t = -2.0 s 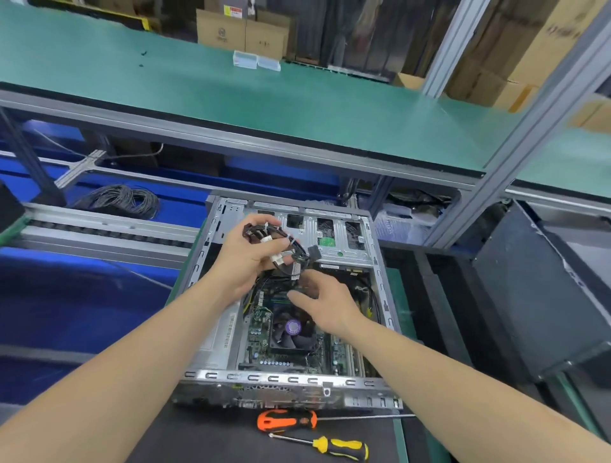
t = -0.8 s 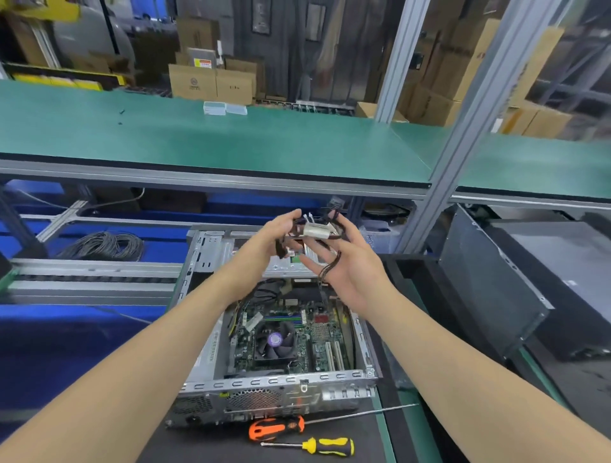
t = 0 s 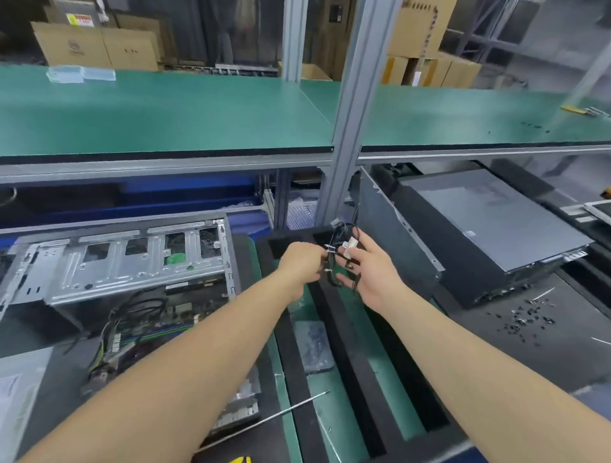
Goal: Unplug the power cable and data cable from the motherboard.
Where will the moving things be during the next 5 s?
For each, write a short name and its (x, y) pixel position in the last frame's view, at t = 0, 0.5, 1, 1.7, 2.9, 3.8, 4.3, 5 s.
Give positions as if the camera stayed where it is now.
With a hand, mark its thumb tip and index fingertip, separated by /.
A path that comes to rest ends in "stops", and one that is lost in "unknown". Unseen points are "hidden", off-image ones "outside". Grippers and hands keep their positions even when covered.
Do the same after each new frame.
bundle of black cables with white tags: (342, 253) (338, 273) (340, 265) (337, 261) stops
black power supply cable with white label: (138, 310) (138, 310) (138, 310) (138, 310) (152, 311) (156, 300) (139, 302) (110, 318)
left hand: (323, 254)/(329, 254) (341, 256)/(348, 262) (336, 260)/(339, 265) (62, 304)/(86, 309) (126, 313)/(133, 314) (115, 319)/(125, 320) (80, 330)/(106, 313) (63, 334)/(87, 334)
right hand: (351, 251)/(350, 228) (349, 269)/(346, 257) (349, 270)/(353, 254) (135, 286)/(135, 300) (175, 307)/(173, 298) (178, 301)/(189, 292) (191, 315)/(185, 297) (129, 312)/(140, 306)

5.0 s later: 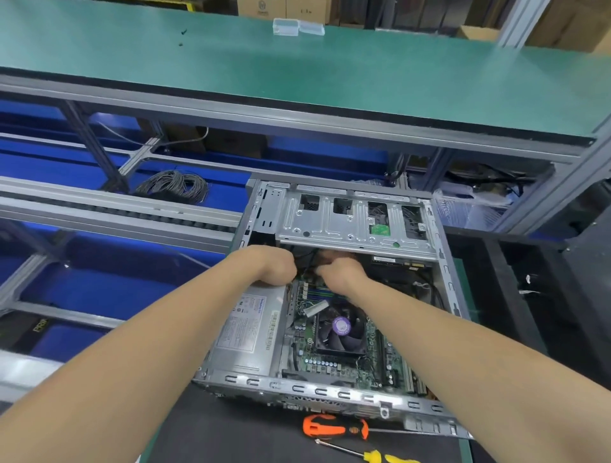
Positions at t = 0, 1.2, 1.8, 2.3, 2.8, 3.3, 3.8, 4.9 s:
black power supply cable with white label: (305, 267) (314, 265) (334, 268) (307, 270) (306, 278) (301, 283) hidden (307, 262)
left hand: (277, 270)/(285, 275) (301, 273)/(308, 289) (323, 269)/(330, 262) (301, 259)/(311, 268) (287, 269)/(308, 271) (289, 273)/(299, 280) (333, 271)/(330, 278) (327, 372)/(339, 369)
right hand: (319, 267)/(322, 263) (314, 259)/(326, 278) (357, 279)/(368, 290) (295, 312)/(302, 300) (300, 305)/(307, 302) (297, 286)/(311, 299) (372, 312)/(367, 312) (371, 362)/(377, 364)

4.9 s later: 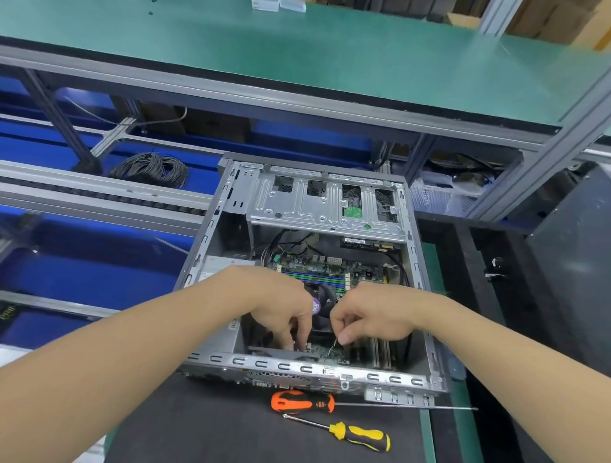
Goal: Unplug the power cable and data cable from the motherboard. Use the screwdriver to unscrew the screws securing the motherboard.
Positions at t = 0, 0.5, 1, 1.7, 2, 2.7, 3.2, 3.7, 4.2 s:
orange-handled long screwdriver: (328, 403) (328, 403) (328, 403) (328, 403) (328, 403) (328, 403) (328, 403) (328, 403) (303, 413)
left hand: (294, 350)/(307, 347) (328, 339)/(323, 342) (323, 338)/(318, 341) (331, 346)/(325, 345) (330, 345)/(325, 345) (313, 323)/(308, 324) (323, 288)/(340, 287) (277, 455)/outside (284, 392)/(278, 394)
right hand: (337, 339)/(343, 341) (353, 363)/(349, 349) (344, 355)/(355, 348) (345, 346)/(357, 348) (340, 350)/(354, 350) (339, 342)/(338, 335) (337, 300)/(340, 301) outside (310, 423)/(308, 400)

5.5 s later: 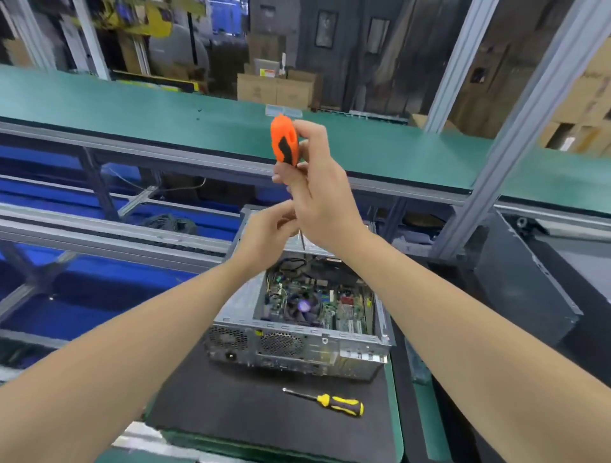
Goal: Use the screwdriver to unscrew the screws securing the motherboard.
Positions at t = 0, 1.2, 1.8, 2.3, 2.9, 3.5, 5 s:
orange-handled long screwdriver: (289, 162) (284, 178) (291, 160) (287, 172) (289, 193) stops
left hand: (298, 222)/(302, 230) (264, 232)/(270, 237) (279, 282)/(290, 280) (261, 277)/(256, 280) (261, 270)/(266, 273) (266, 270)/(268, 271) (267, 269)/(268, 269)
right hand: (284, 167)/(286, 134) (280, 174)/(284, 152) (288, 154)/(297, 128) (284, 167)/(291, 143) (286, 186)/(293, 167) stops

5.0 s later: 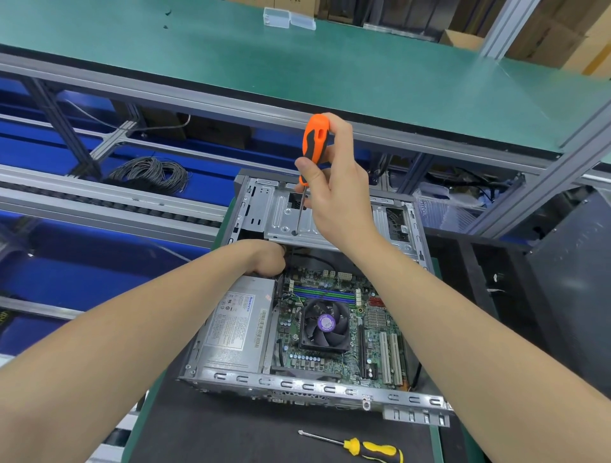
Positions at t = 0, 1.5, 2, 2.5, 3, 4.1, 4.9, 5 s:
left hand: (274, 262)/(274, 258) (307, 192)/(290, 194) (294, 216)/(305, 218) (294, 213)/(301, 213) (294, 215)/(299, 216) (297, 216)/(312, 213) (300, 191)/(314, 165) (302, 176)/(316, 160)
right hand: (305, 157)/(318, 122) (279, 121)/(321, 132) (285, 153)/(301, 130) (291, 155)/(308, 135) (291, 158)/(309, 139) (289, 166)/(309, 166) (329, 139)/(308, 155) (334, 139)/(308, 159)

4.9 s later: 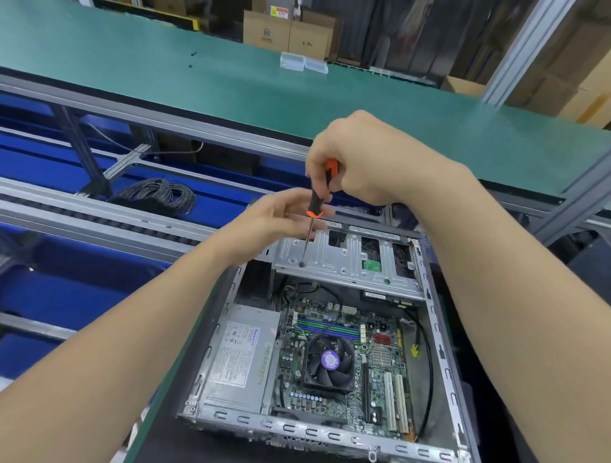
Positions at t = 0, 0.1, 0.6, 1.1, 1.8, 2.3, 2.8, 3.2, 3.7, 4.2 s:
left hand: (311, 226)/(325, 201) (313, 211)/(328, 196) (331, 219)/(304, 205) (316, 216)/(329, 201) (335, 223)/(315, 210) (312, 225)/(325, 204) (327, 226)/(308, 209) (326, 220)/(319, 210) (314, 213)/(321, 207) (322, 223)/(307, 209)
right hand: (342, 179)/(322, 193) (347, 180)/(322, 197) (286, 159)/(336, 169) (335, 185)/(308, 196) (273, 155)/(329, 174) (328, 192)/(313, 197) (285, 186)/(307, 165) (291, 193)/(318, 163) (317, 200)/(307, 164) (287, 191)/(318, 177)

